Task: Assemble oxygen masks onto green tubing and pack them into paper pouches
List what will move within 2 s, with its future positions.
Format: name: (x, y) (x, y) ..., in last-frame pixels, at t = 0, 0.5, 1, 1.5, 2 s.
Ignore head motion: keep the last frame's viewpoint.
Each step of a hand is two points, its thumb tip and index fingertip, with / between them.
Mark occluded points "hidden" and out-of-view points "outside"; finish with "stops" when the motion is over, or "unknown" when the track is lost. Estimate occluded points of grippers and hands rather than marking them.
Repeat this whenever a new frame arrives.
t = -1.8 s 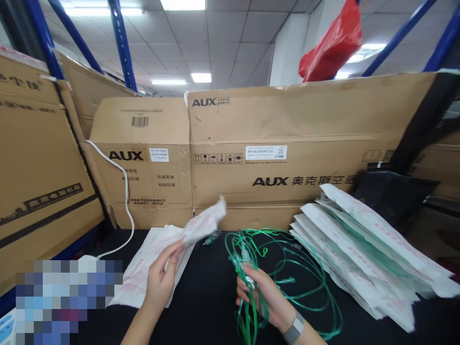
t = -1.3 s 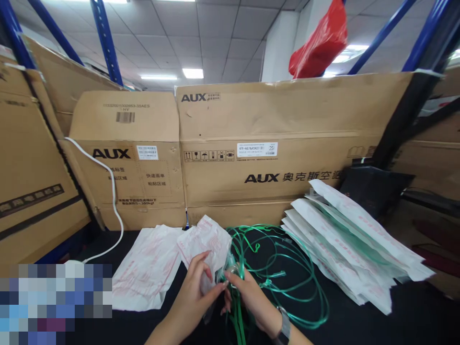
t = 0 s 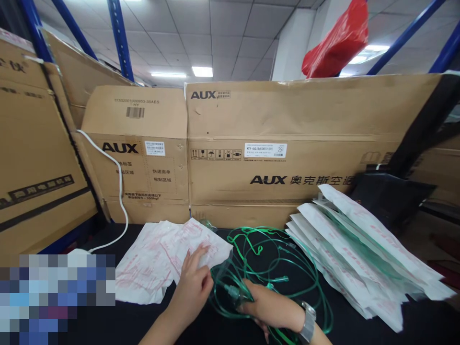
white paper pouch with clear film side: (197, 253) (189, 263) (193, 263) (189, 267) (189, 266)
oxygen mask with coiled green tubing: (231, 292) (225, 284) (226, 288) (230, 290) (230, 291)
left hand: (207, 274)/(211, 284) (209, 274)/(214, 282) (214, 279)/(222, 280) (211, 277)/(217, 283) (211, 278)/(215, 285)
right hand: (242, 310)/(240, 302) (232, 305)/(232, 266) (235, 306)/(224, 286) (236, 305)/(238, 306) (248, 307)/(242, 310)

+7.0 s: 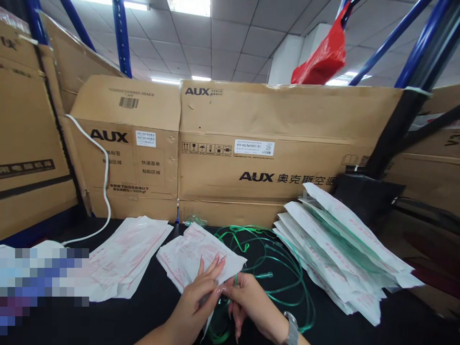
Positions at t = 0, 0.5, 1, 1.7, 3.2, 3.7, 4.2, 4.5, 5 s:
white paper pouch with clear film side: (198, 261) (205, 260) (205, 258) (204, 256) (198, 260) (204, 265) (200, 275) (179, 262) (212, 269)
oxygen mask with coiled green tubing: (219, 309) (228, 312) (226, 309) (223, 304) (217, 282) (215, 282) (212, 282) (183, 270) (212, 264)
left hand: (220, 290)/(223, 304) (226, 294)/(238, 271) (223, 294)/(233, 269) (217, 288)/(226, 268) (204, 272)/(212, 273) (222, 302)/(235, 275) (197, 255)/(196, 273) (159, 230)/(158, 224) (187, 234)/(204, 232)
right hand: (219, 282)/(220, 291) (225, 279)/(231, 262) (220, 279)/(219, 267) (220, 282)/(220, 276) (219, 294)/(216, 304) (224, 289)/(212, 273) (257, 277)/(256, 254) (219, 298)/(238, 244) (230, 264)/(219, 267)

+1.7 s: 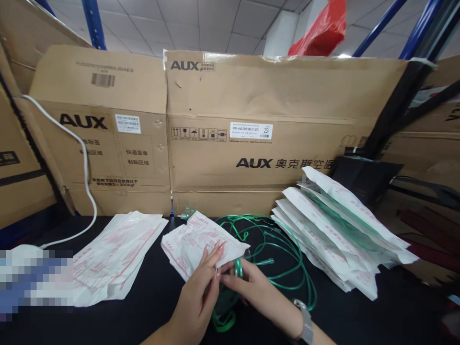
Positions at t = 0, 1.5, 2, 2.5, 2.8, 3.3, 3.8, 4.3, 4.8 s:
white paper pouch with clear film side: (202, 249) (196, 254) (203, 259) (198, 271) (175, 258) (211, 262) (214, 304) (214, 309) (214, 312)
oxygen mask with coiled green tubing: (226, 297) (217, 275) (215, 276) (213, 277) (179, 267) (211, 257) (215, 306) (214, 315) (214, 317)
left hand: (218, 281)/(227, 259) (203, 266)/(212, 266) (224, 295)/(238, 267) (194, 250)/(194, 269) (148, 225)/(146, 218) (182, 227)/(201, 224) (208, 264)/(217, 272) (209, 265)/(217, 280) (211, 270)/(217, 287)
right hand: (221, 275)/(220, 268) (221, 288)/(218, 298) (225, 281)/(212, 266) (262, 268)/(260, 244) (220, 293)/(238, 234) (230, 256)/(219, 258) (248, 243)/(243, 243) (240, 265)/(228, 257) (231, 285)/(232, 284)

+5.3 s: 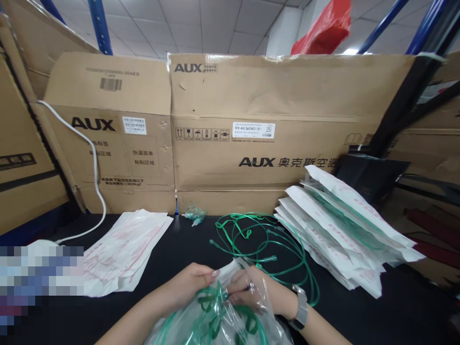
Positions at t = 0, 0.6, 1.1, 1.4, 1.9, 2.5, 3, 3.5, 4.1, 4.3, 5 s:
white paper pouch with clear film side: (221, 311) (213, 306) (215, 313) (216, 313) (212, 308) (214, 306) (214, 304) (210, 311) (215, 277) (222, 285) (240, 270)
oxygen mask with coiled green tubing: (219, 316) (212, 311) (214, 318) (215, 319) (213, 313) (214, 311) (215, 311) (209, 317) (215, 279) (222, 289) (242, 270)
left hand: (220, 272)/(222, 290) (215, 261)/(221, 276) (219, 271)/(223, 290) (220, 270)/(221, 290) (215, 260)/(218, 276) (215, 259)/(219, 275) (215, 260)/(220, 274) (216, 264)/(220, 278) (198, 236)/(205, 230) (205, 242)/(213, 242) (219, 262)/(223, 274)
right hand: (227, 301)/(226, 307) (231, 279)/(218, 265) (225, 297)/(222, 299) (220, 304)/(216, 303) (238, 266)/(223, 275) (234, 267)/(231, 274) (233, 274)/(230, 266) (226, 296)/(213, 300) (261, 230)/(247, 229) (249, 239)/(238, 243) (275, 223)/(267, 224)

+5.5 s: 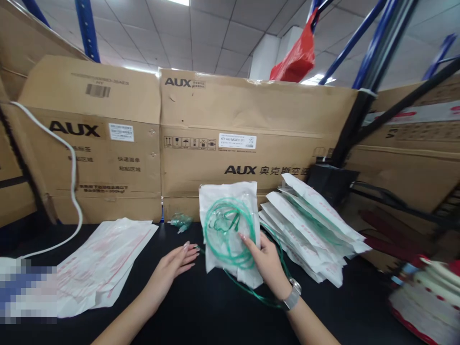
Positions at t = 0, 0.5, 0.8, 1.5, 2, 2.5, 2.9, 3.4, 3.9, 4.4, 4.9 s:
white paper pouch with clear film side: (230, 232) (331, 173) (328, 199) (329, 202) (325, 202) (312, 216) (317, 215) stops
oxygen mask with coiled green tubing: (229, 233) (333, 182) hidden hidden hidden hidden hidden hidden hidden hidden hidden
clear green oxygen mask: (181, 222) (181, 222) (181, 222) (181, 222) (181, 222) (181, 222) (181, 222) (181, 222) (181, 222) (177, 228) (193, 259)
left hand: (188, 245)/(195, 246) (190, 249)/(195, 249) (190, 249)/(194, 249) (189, 248)/(194, 248) (189, 249)/(192, 249) (187, 246)/(192, 246) (187, 248)/(192, 248) (187, 248)/(192, 248) (189, 249)/(189, 249) (184, 249)/(182, 248) (200, 258)/(190, 263)
right hand: (244, 237)/(240, 238) (353, 194)/(352, 190) (332, 201)/(330, 201) (319, 204)/(326, 204) (308, 196)/(305, 194) (284, 208)/(280, 202) (287, 210)/(284, 198) (282, 206)/(279, 196) (202, 233)/(196, 224) (185, 237)/(186, 231) (211, 248)/(214, 251)

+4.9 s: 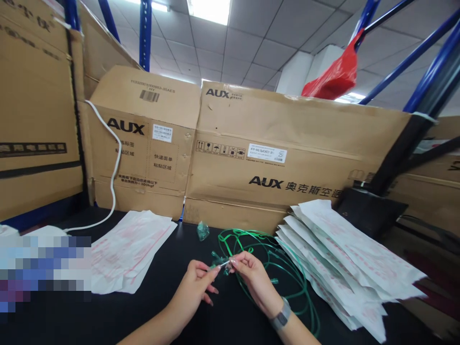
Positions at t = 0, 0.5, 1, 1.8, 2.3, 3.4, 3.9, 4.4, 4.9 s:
clear green oxygen mask: (221, 265) (213, 258) (213, 267) (212, 266) stops
loose green tubing: (270, 273) (270, 273) (260, 275) (257, 280) (255, 285) (252, 286) stops
left hand: (221, 264)/(208, 267) (215, 258)/(211, 266) (214, 256)/(208, 271) (211, 254)/(204, 270) (209, 253)/(203, 266) stops
right hand: (232, 257)/(234, 260) (241, 254)/(239, 255) (252, 255)/(251, 249) (272, 248)/(272, 247) (263, 246)/(266, 251) (265, 250)/(265, 247) (272, 238)/(269, 243) (268, 250)/(268, 247) (269, 247)/(268, 245)

